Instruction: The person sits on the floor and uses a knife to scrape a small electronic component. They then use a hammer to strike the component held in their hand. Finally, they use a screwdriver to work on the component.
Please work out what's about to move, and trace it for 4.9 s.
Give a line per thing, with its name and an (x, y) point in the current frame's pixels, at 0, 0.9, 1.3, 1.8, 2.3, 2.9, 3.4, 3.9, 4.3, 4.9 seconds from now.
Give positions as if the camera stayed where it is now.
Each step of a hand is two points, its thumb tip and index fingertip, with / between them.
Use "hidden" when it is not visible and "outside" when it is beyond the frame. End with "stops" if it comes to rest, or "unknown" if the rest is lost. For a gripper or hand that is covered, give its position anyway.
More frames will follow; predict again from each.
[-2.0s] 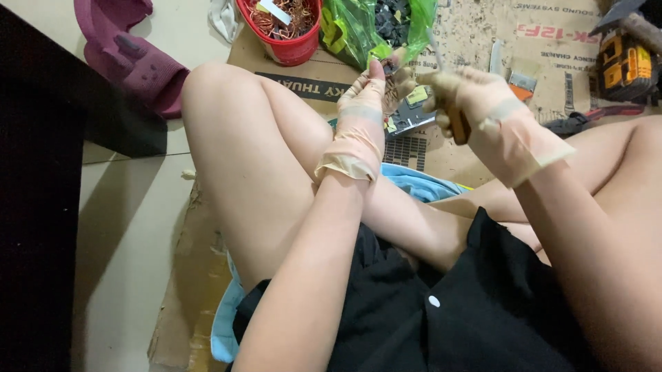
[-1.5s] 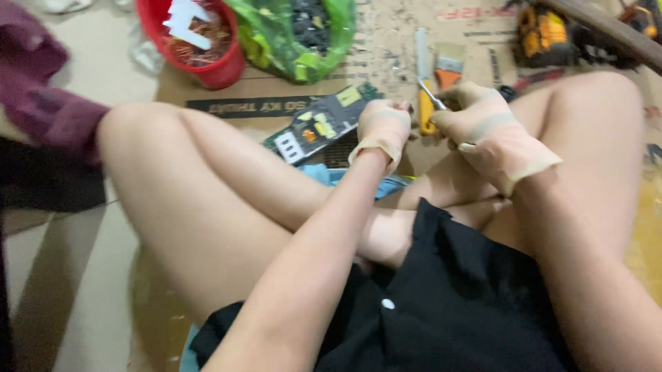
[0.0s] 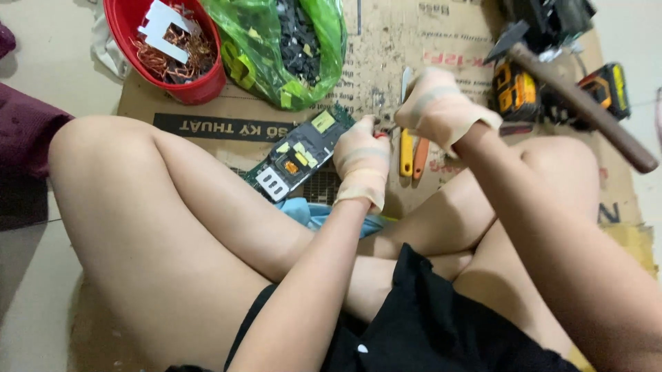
wooden-handled hammer: (574, 95) (574, 95) (588, 106) (498, 162) (479, 191) (475, 199) (485, 190) (497, 160) (486, 170) (514, 187)
amber-handled screwdriver: (405, 116) (397, 115) (381, 109) (406, 110) (404, 114) (409, 113) (405, 113) (404, 112) (401, 114) (380, 110)
left hand: (379, 137)/(376, 126) (419, 108)/(400, 127) (404, 100)/(389, 123) (419, 104)/(413, 120) (419, 107)/(420, 124) (421, 109)/(423, 121) (417, 109)/(417, 126) (415, 108)/(416, 121) (412, 108)/(415, 120) (392, 105)/(389, 117)
right hand: (417, 113)/(414, 118) (462, 71)/(471, 77) (562, 101)/(567, 108) (473, 137)/(470, 152) (454, 145)/(454, 164) (455, 150)/(466, 155) (469, 151)/(471, 152) (460, 121)/(449, 142) (475, 110)/(469, 121) (480, 112)/(481, 150)

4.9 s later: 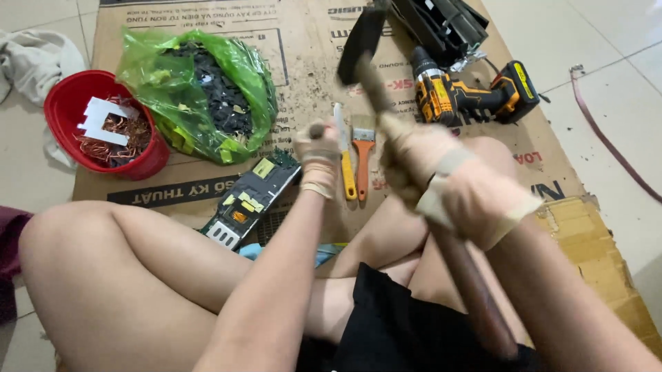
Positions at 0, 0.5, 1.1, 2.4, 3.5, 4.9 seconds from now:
wooden-handled hammer: (419, 176) (400, 167) hidden (401, 167) stops
amber-handled screwdriver: (317, 132) (252, 138) (260, 150) (278, 142) (179, 147) (190, 152)
small copper-wound ring coil: hidden (290, 114) (311, 129) (334, 129) (222, 112) (230, 129)
left hand: (326, 126)/(325, 137) (196, 127)/(212, 149) (204, 130)/(216, 162) (181, 116)/(216, 162) (120, 144)/(137, 165) (91, 153)/(136, 184)
right hand: (377, 118)/(389, 150) (387, 153)/(356, 122) (299, 142)/(299, 111) (308, 121)/(323, 139) (249, 105)/(246, 106) (214, 128)/(224, 136)

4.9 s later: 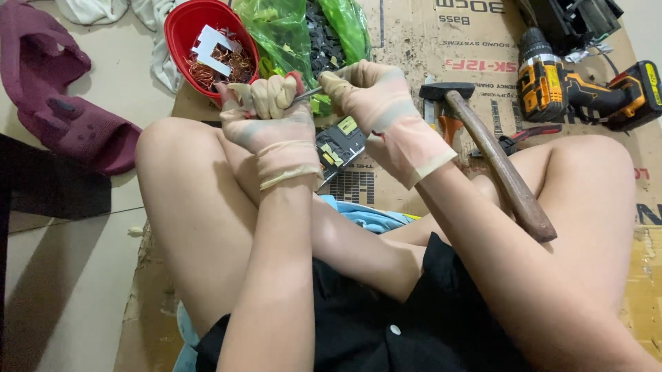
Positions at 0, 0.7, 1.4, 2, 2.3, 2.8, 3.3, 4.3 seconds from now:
wooden-handled hammer: (493, 153) (493, 153) (493, 153) (493, 153) (493, 147) (506, 93) (450, 97) (465, 76)
amber-handled screwdriver: (296, 99) (306, 91) (346, 84) (420, 128) (387, 100) (394, 71) (380, 75) (387, 80)
small copper-wound ring coil: (337, 83) (332, 75) (374, 80) (422, 127) (392, 93) (399, 65) (392, 67) (398, 73)
left hand: (216, 83)/(247, 119) (239, 77)/(259, 110) (295, 68)/(283, 41) (412, 126)/(403, 150) (390, 114)/(383, 120) (377, 92)/(381, 80) (372, 80)/(364, 80) (377, 89)/(373, 89)
right hand: (324, 79)/(330, 89) (326, 95)/(322, 70) (370, 83)/(366, 71) (421, 114)/(416, 105) (456, 137)/(484, 134) (485, 90)/(478, 86) (439, 78)/(435, 95) (438, 56)/(437, 80)

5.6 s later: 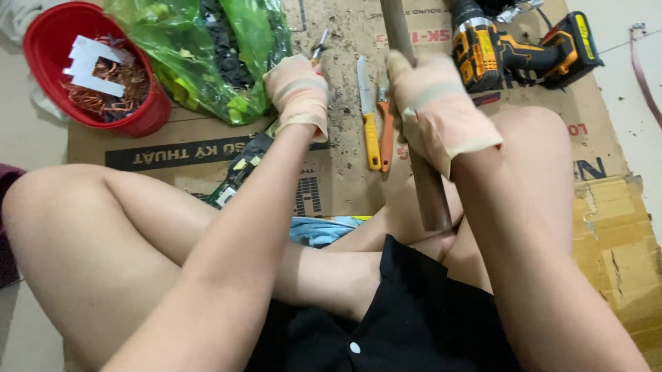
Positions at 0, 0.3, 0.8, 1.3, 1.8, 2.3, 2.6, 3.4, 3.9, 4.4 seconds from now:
wooden-handled hammer: (411, 93) (432, 65) (402, 116) (404, 114) (423, 79) (418, 96) (439, 101) (418, 106) (422, 91) (426, 69)
amber-handled screwdriver: (313, 62) (317, 66) (316, 61) (318, 64) (317, 72) (324, 74) (321, 52) (341, 57) (338, 55) (339, 70)
small copper-wound ring coil: (318, 50) (325, 58) (327, 55) (329, 57) (327, 64) (331, 66) (328, 36) (339, 44) (338, 41) (339, 63)
left hand: (323, 54)/(310, 73) (323, 55)/(313, 75) (313, 51)/(310, 72) (317, 50)/(319, 71) (306, 54)/(314, 73) (323, 69)/(335, 84) (317, 59)/(332, 72) (336, 56)/(344, 64) (343, 61)/(348, 69) (342, 70)/(344, 77)
right hand: (398, 56)/(390, 84) (402, 35)/(396, 55) (385, 97)/(384, 122) (388, 90)/(388, 115) (395, 36)/(392, 67) (396, 48)/(392, 81) (424, 52)/(420, 86) (400, 80)/(399, 104) (398, 55)/(394, 66) (385, 45)/(385, 54)

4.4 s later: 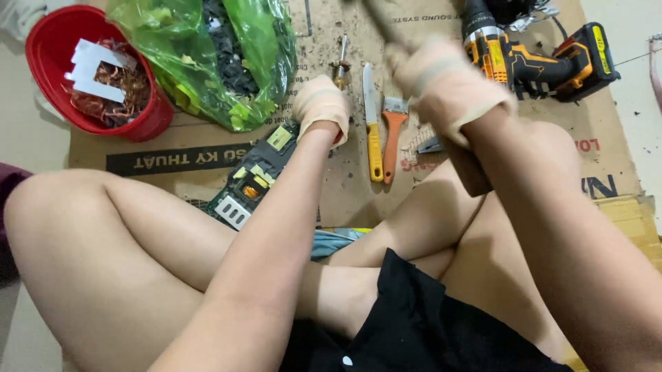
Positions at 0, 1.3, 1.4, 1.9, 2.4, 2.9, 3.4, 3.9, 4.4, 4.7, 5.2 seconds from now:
wooden-handled hammer: (426, 77) (421, 94) (438, 60) (410, 84) (402, 103) (485, 90) (592, 232) stops
amber-handled screwdriver: (340, 76) (334, 81) (335, 77) (339, 80) (343, 85) (333, 80) (371, 107) (404, 164) (395, 192) (337, 170) (358, 138)
small copper-wound ring coil: (340, 70) (336, 72) (336, 68) (341, 74) (344, 78) (335, 74) (366, 87) (410, 142) (509, 119) (452, 153) (387, 175)
left hand: (343, 77)/(345, 84) (348, 92)/(344, 97) (349, 93)/(345, 98) (344, 103)/(339, 106) (346, 110)/(339, 111) (336, 104)/(330, 106) (367, 139)/(362, 143) (381, 196)/(390, 170) (360, 193)/(377, 206) (336, 161)/(333, 172) (394, 140)/(376, 145)
right hand: (385, 54)/(385, 62) (392, 71)/(404, 100) (403, 23)/(408, 58) (376, 44)/(374, 63) (390, 76)/(395, 102) (459, 84)/(471, 95) (433, 62)/(389, 81) (446, 136)/(420, 141) (535, 108)/(525, 87) (459, 142)/(455, 129) (392, 170)/(399, 154)

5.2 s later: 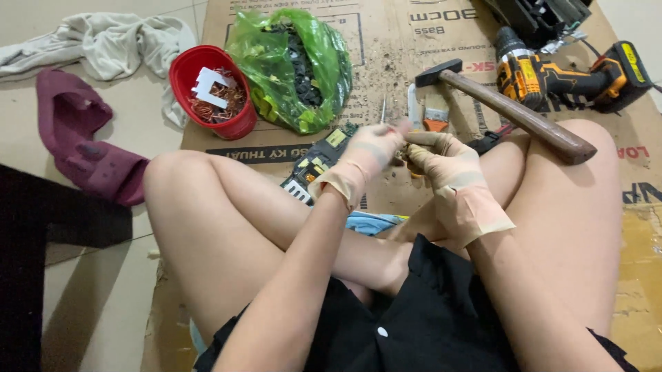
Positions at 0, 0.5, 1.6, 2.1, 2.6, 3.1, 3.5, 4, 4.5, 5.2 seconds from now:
amber-handled screwdriver: (382, 126) hidden hidden hidden hidden (395, 142) hidden hidden hidden hidden
small copper-wound ring coil: (405, 153) (307, 110) (165, 58) (235, 81) (343, 105) (401, 105) (408, 93) (393, 107) (411, 112) (383, 118)
left hand: (408, 123)/(399, 136) (305, 105)/(302, 126) (166, 57)/(168, 94) (220, 73)/(228, 81) (316, 110)/(320, 93) (359, 71)/(383, 103) (412, 110)/(400, 95) (385, 120)/(384, 105) (397, 121)/(406, 124) (379, 124)/(387, 123)
right hand: (408, 148)/(414, 136) (312, 97)/(313, 79) (155, 41)/(158, 24) (238, 65)/(237, 60) (344, 90)/(352, 94) (416, 90)/(424, 92) (413, 100)/(419, 105) (402, 126)/(401, 109) (425, 103)/(424, 107) (422, 108)/(410, 104)

